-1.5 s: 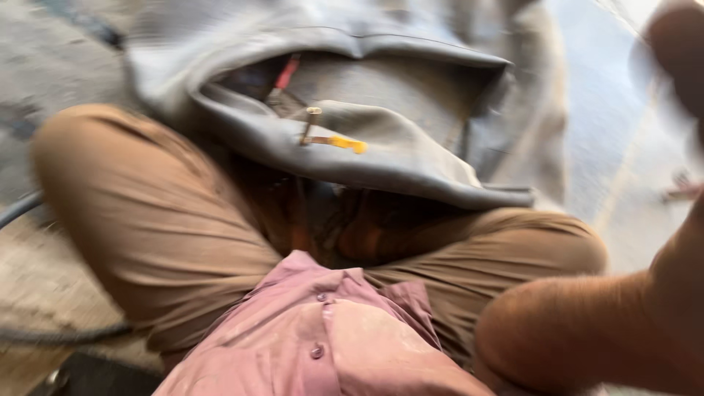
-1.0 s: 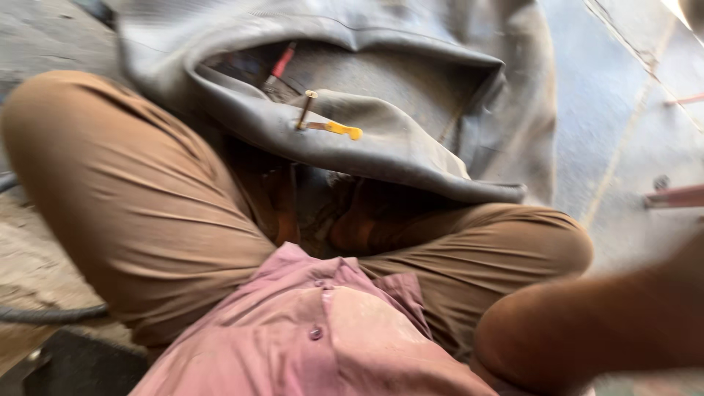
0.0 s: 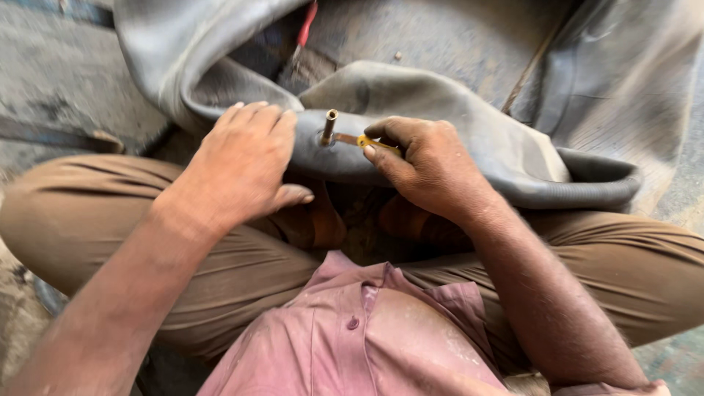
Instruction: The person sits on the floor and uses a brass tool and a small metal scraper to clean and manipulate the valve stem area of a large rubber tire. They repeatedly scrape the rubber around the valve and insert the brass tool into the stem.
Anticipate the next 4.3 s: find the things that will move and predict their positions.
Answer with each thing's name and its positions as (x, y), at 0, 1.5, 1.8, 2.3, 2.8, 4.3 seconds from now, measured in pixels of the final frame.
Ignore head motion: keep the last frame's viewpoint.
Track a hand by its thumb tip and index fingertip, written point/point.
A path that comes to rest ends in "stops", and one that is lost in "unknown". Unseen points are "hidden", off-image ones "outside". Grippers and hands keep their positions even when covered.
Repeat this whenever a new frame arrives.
grey rubber inner tube with brass valve: (368, 97) (338, 81) (327, 93) (326, 97) (327, 101) (336, 110)
small metal blade with yellow handle: (365, 142) (366, 123) (330, 128) (319, 133) (314, 131) (336, 145)
left hand: (307, 198)/(289, 126) (328, 192)/(307, 106) (315, 147)/(301, 138) (318, 143)/(305, 139) (320, 150)/(307, 140) (334, 191)/(308, 140)
right hand: (370, 152)/(369, 132) (380, 141)/(370, 124) (366, 144)/(356, 130) (364, 145)/(359, 135) (350, 154)/(353, 137) (371, 163)/(383, 154)

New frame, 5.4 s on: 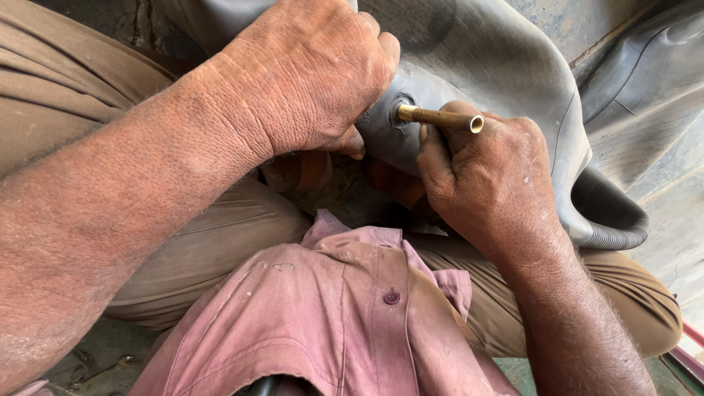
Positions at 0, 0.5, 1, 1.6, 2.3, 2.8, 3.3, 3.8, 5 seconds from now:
grey rubber inner tube with brass valve: (435, 46) (427, 45) (414, 43) (413, 44) (416, 46) (413, 43) (413, 46) (417, 45) (411, 46)
small metal blade with yellow handle: hidden (462, 123) (405, 103) (409, 95) (402, 102) (410, 104) (410, 109) (412, 106) (408, 104)
left hand: (355, 147)/(354, 65) (354, 136)/(351, 75) (346, 139)/(353, 73) (351, 136)/(359, 75) (357, 129)/(361, 82) (359, 113)/(359, 78) (360, 115)/(357, 81) (359, 119)/(358, 82) (363, 103)/(350, 89)
right hand: (424, 133)/(433, 133) (468, 135)/(469, 137) (429, 116)/(417, 90) (421, 124)/(415, 100) (418, 117)/(421, 100) (429, 109)/(432, 109) (427, 115)/(428, 98) (432, 111)/(431, 106) (426, 109)/(425, 102)

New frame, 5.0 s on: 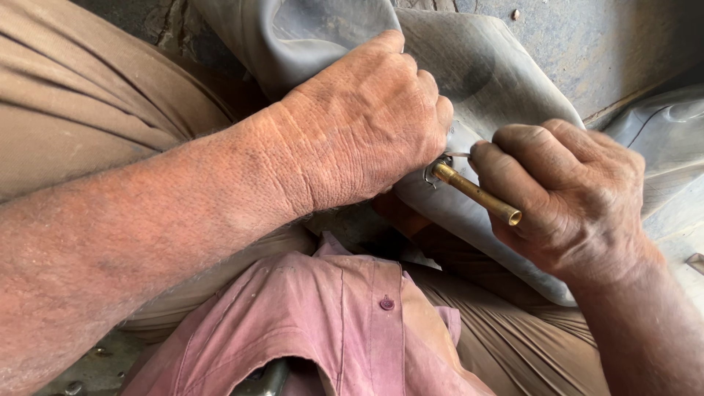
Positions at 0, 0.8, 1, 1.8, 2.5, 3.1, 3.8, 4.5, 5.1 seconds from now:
grey rubber inner tube with brass valve: (471, 97) (469, 105) (467, 106) (469, 103) (542, 136) (533, 116) (492, 91) (474, 90) (472, 88)
small metal blade with yellow handle: (462, 155) (455, 169) (455, 167) hidden hidden (525, 176) (491, 176) (488, 161) (472, 185)
left hand: (410, 140)/(401, 126) (407, 141)/(397, 133) (413, 143)/(403, 132) (406, 149)/(402, 131) (545, 217)/(464, 153) (485, 180)/(464, 200) (502, 207)/(472, 232) (490, 202)/(466, 230) (485, 203)/(461, 232)
right hand: (478, 163)/(481, 159) (458, 177)/(472, 168) (457, 175)/(474, 168) (478, 187)/(488, 184) (536, 189)/(533, 195) (528, 194)/(528, 190) (498, 187)/(515, 169) (485, 171)/(505, 161) (467, 202)/(484, 190)

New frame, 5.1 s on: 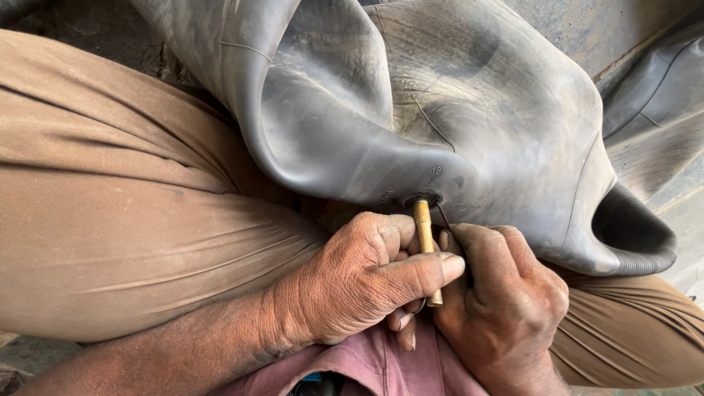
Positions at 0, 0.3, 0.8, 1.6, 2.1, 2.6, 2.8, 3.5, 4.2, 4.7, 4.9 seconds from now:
grey rubber inner tube with brass valve: (431, 126) (429, 128) (427, 129) (418, 126) (416, 132) (417, 132) (415, 130) (405, 136) (413, 131) (409, 130) (406, 134)
small metal blade with yellow handle: (448, 225) (450, 222) (447, 214) (442, 213) (436, 219) (434, 209) (436, 206) (428, 219) (435, 208) (459, 224) (425, 217)
left hand: (454, 263)/(436, 285) (455, 267)/(442, 283) (453, 266)/(438, 285) (444, 259)/(431, 281) (446, 265)/(437, 286) (444, 266)/(432, 284) stops
right hand: (444, 242)/(460, 232) (456, 235)/(468, 235) (447, 218)/(464, 215) (453, 236)/(458, 229) (446, 225)/(459, 216) (433, 230)/(455, 206) (439, 235)/(457, 208) (438, 230)/(453, 213) (433, 237)/(452, 212) (457, 230)/(472, 230) (432, 228)/(446, 211)

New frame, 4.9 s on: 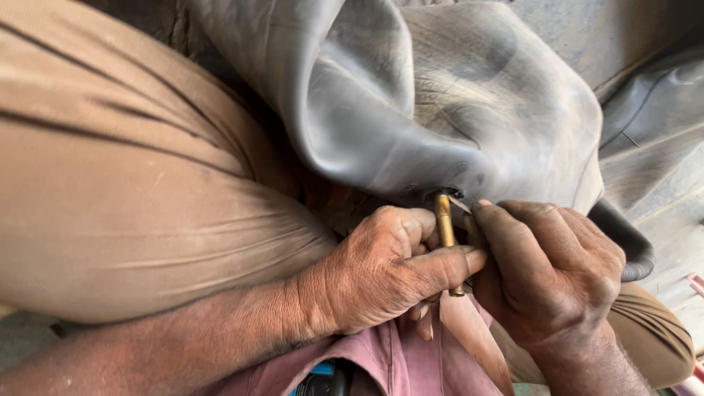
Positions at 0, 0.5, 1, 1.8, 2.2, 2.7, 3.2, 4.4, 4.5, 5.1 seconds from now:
small metal blade with yellow handle: (463, 207) (469, 194) (468, 193) (467, 191) (468, 208) (463, 197) hidden (465, 210) (473, 208) (471, 195)
right hand: (469, 219)/(487, 202) (473, 224)/(492, 201) (485, 222)/(497, 220) (463, 214)/(487, 188) (481, 226)/(487, 217) (464, 214)/(485, 193) (474, 231)/(485, 213) (474, 223)/(484, 223) (483, 220)/(492, 223) (472, 206)/(489, 194)

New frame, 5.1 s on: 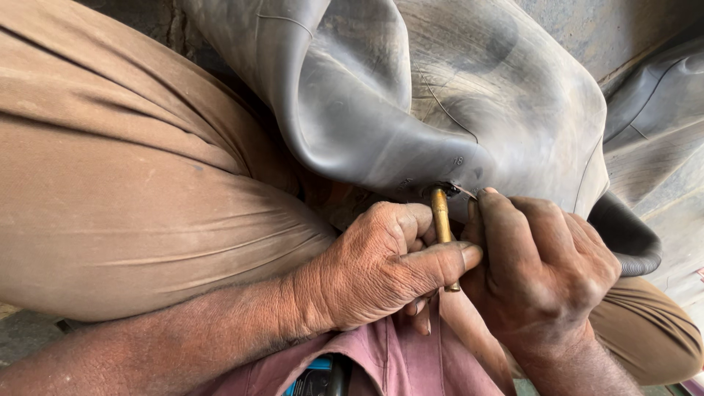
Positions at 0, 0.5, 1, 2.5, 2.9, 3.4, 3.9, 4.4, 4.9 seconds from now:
small metal blade with yellow handle: (469, 195) (463, 207) (456, 201) hidden (465, 197) (470, 207) (486, 212) (470, 201) (465, 201)
right hand: (470, 206)/(486, 194) (473, 221)/(481, 223) (453, 239)/(478, 193) (488, 227)/(503, 220) (464, 222)/(487, 195) (474, 227)/(487, 233) (491, 220)/(496, 226) (476, 207)/(486, 214) (462, 215)/(473, 229)

